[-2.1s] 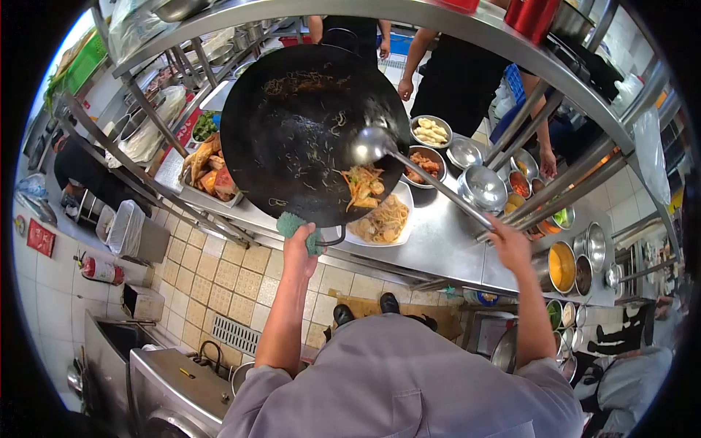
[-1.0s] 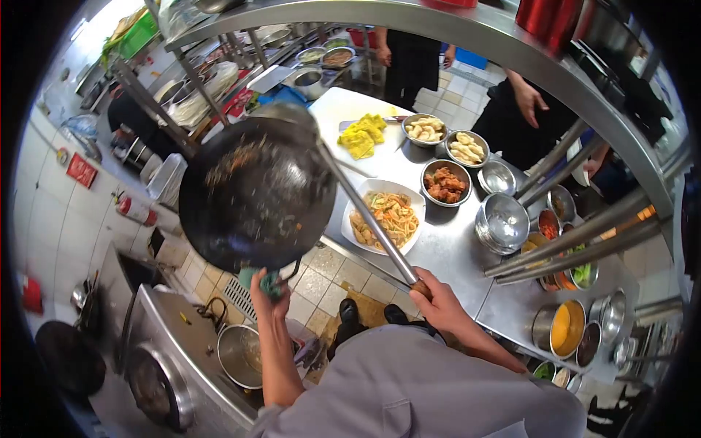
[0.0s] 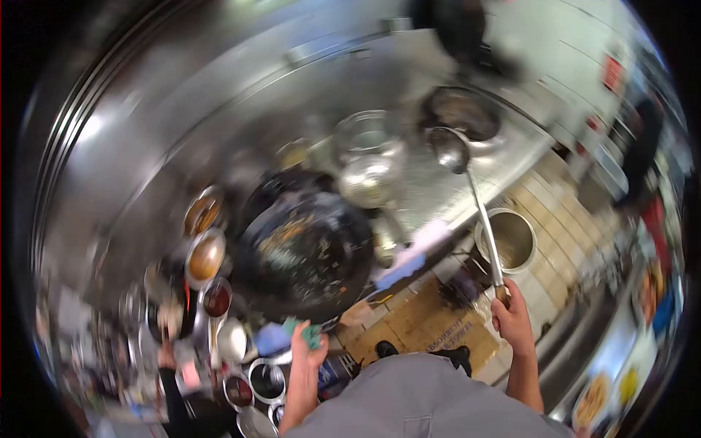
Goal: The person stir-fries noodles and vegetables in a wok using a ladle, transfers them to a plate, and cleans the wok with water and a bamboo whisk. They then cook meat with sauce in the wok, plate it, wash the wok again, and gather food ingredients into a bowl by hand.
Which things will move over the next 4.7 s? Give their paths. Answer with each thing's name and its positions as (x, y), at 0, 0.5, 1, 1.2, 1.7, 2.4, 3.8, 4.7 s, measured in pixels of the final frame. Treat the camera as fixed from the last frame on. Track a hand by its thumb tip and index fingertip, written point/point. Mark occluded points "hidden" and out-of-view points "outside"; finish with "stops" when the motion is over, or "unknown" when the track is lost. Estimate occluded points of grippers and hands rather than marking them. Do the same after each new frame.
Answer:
black wok: (303, 257) (284, 224) (281, 211) (281, 211) (281, 211) (275, 216) (276, 210) (276, 210)
long steel ladle: (475, 197) (325, 157) (292, 149) (292, 155) (372, 128) (320, 152) (351, 123) (308, 109)
green cloth: (303, 332) (300, 285) (312, 286) (336, 289) stops
left hand: (305, 320)/(307, 325) (293, 271)/(300, 275) (297, 269)/(311, 272) (335, 277)/(322, 278) (326, 267)/(313, 258) (299, 256)/(298, 253) (308, 258)/(300, 248) (336, 327)/(333, 323)
right hand: (492, 302)/(496, 279) (375, 201)/(371, 184) (299, 151)/(300, 152) (297, 152)/(297, 153) (377, 146)/(379, 146) (341, 145)/(331, 154) (377, 150)/(377, 143) (316, 103)/(319, 102)

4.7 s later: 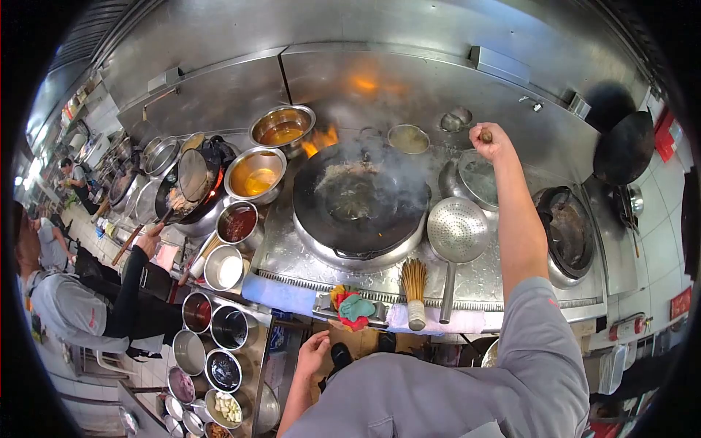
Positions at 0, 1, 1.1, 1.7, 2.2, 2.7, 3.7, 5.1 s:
long steel ladle: (466, 125) (485, 202) (477, 209) (432, 220) (335, 229) (335, 219) (339, 224) (392, 217)
bamboo whisk: (414, 291) (414, 291) (414, 291) (414, 291) (412, 282) (441, 235) (412, 144) (495, 256)
left hand: (329, 340)/(328, 332) (362, 258)/(363, 254) (362, 258)/(363, 255) (362, 280)/(363, 261) (378, 273)/(370, 263) (300, 201)/(300, 218) (319, 284)/(316, 279) (339, 276)/(340, 271)
right hand: (478, 127)/(480, 128) (518, 218)/(507, 213) (514, 237)/(493, 228) (435, 280)/(440, 263) (390, 307)/(398, 291) (446, 277)/(455, 253) (444, 184)/(443, 157) (510, 290)/(519, 271)

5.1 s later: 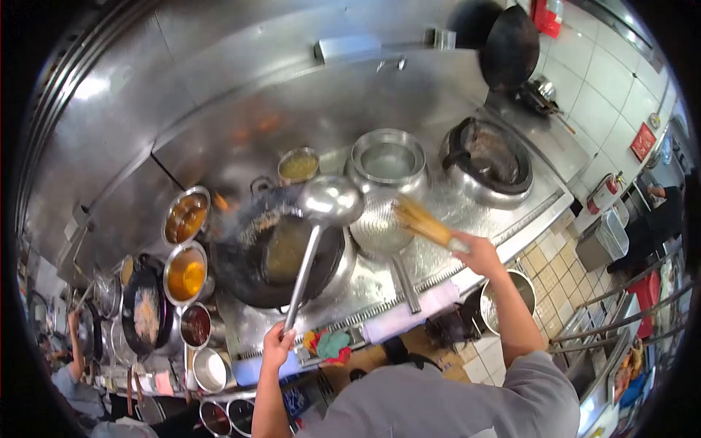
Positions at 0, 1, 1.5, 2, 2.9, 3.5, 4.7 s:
long steel ladle: (310, 252) (389, 277) stops
bamboo whisk: (429, 226) (312, 258) (245, 270) (247, 225) (277, 218) (253, 227) (240, 270)
left hand: (295, 330)/(294, 324) (333, 297)/(328, 295) (301, 306)/(297, 303) (302, 308)/(300, 303) (305, 310)/(298, 315) (287, 314)/(279, 319) (287, 314)/(278, 319)
right hand: (456, 253)/(455, 231) (356, 273)/(346, 256) (267, 270)/(264, 260) (261, 250)/(262, 238) (295, 223)/(295, 217) (284, 229)/(279, 222) (265, 273)/(261, 260)

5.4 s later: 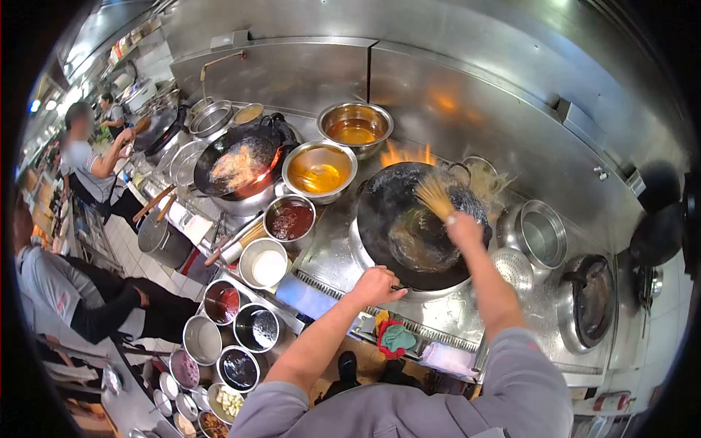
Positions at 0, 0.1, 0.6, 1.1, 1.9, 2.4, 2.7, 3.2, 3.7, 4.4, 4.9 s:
black wok: (422, 227) (423, 226) (422, 226) (422, 228) (453, 226) (409, 232) (414, 233) (423, 228) stops
bamboo whisk: (437, 199) (417, 214) (402, 221) (534, 233) (427, 278) (420, 250) (521, 147) (387, 248) (392, 209) (472, 222) (517, 200)
left hand: (405, 292)/(390, 289) (404, 291)/(390, 288) (402, 292)/(387, 289) (380, 261)/(377, 271) (443, 258)/(433, 266) (363, 253)/(355, 260) (375, 266)/(368, 280) (401, 275)/(402, 284) (395, 278)/(404, 285) (413, 283)/(411, 286) (407, 282)/(409, 288)
right hand: (453, 227)/(454, 222) (438, 242)/(440, 233) (424, 251)/(425, 239) (539, 268)/(548, 258) (446, 333)/(460, 307) (447, 304)/(459, 278) (540, 210)/(556, 182) (429, 276)/(427, 255) (420, 240)/(421, 224) (485, 240)/(487, 233) (517, 235)/(524, 226)

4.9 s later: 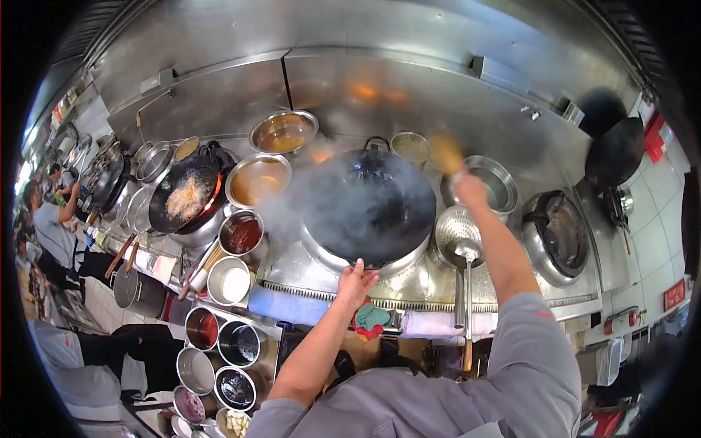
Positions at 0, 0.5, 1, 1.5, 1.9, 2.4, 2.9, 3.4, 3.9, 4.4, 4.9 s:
long steel ladle: (469, 293) (469, 293) (469, 293) (469, 293) (469, 293) (469, 293) (469, 293) (476, 257) (283, 196) (339, 207) (443, 258)
bamboo whisk: (449, 159) (446, 273) (434, 280) stops
small steel meat bowl: hidden hidden hidden outside outside outside (418, 391) (329, 353) (306, 356) (306, 345) (333, 229)
left hand: (359, 260)/(363, 266) (355, 370)/(348, 369) (335, 369)/(324, 372) (386, 398)/(381, 397) (445, 427)/(443, 425) outside (388, 389)/(389, 387) (310, 363)/(311, 362) (293, 366)/(292, 370) (291, 358)/(289, 360) (309, 240)/(306, 241)
right hand: (453, 188)/(459, 178) (462, 298)/(465, 280) (449, 388)/(455, 373) outside outside outside (474, 402)/(489, 391) (470, 310)/(469, 310) (295, 251)/(299, 252) (379, 273)/(368, 272) (455, 330)/(451, 325)

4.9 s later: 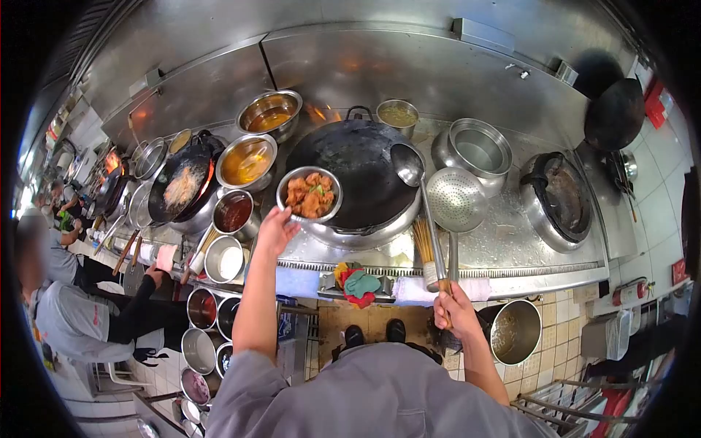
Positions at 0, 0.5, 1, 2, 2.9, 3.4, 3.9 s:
long steel ladle: (428, 219) (423, 229) (415, 213) (255, 203) (230, 313) (228, 313) (373, 237)
small steel meat bowl: (309, 195) (345, 144) (350, 160) outside hidden hidden hidden
left hand: (289, 208)/(287, 210) (337, 171)/(337, 162) (332, 183)/(329, 179) outside (301, 375)/(295, 370) (303, 364)/(302, 360) (359, 286)/(347, 265)
right hand: (440, 293)/(436, 288) (444, 312)/(442, 299) (444, 287)/(449, 270) (303, 246)/(292, 238) (267, 331)/(259, 314) (263, 323)/(258, 327) (402, 304)/(403, 283)

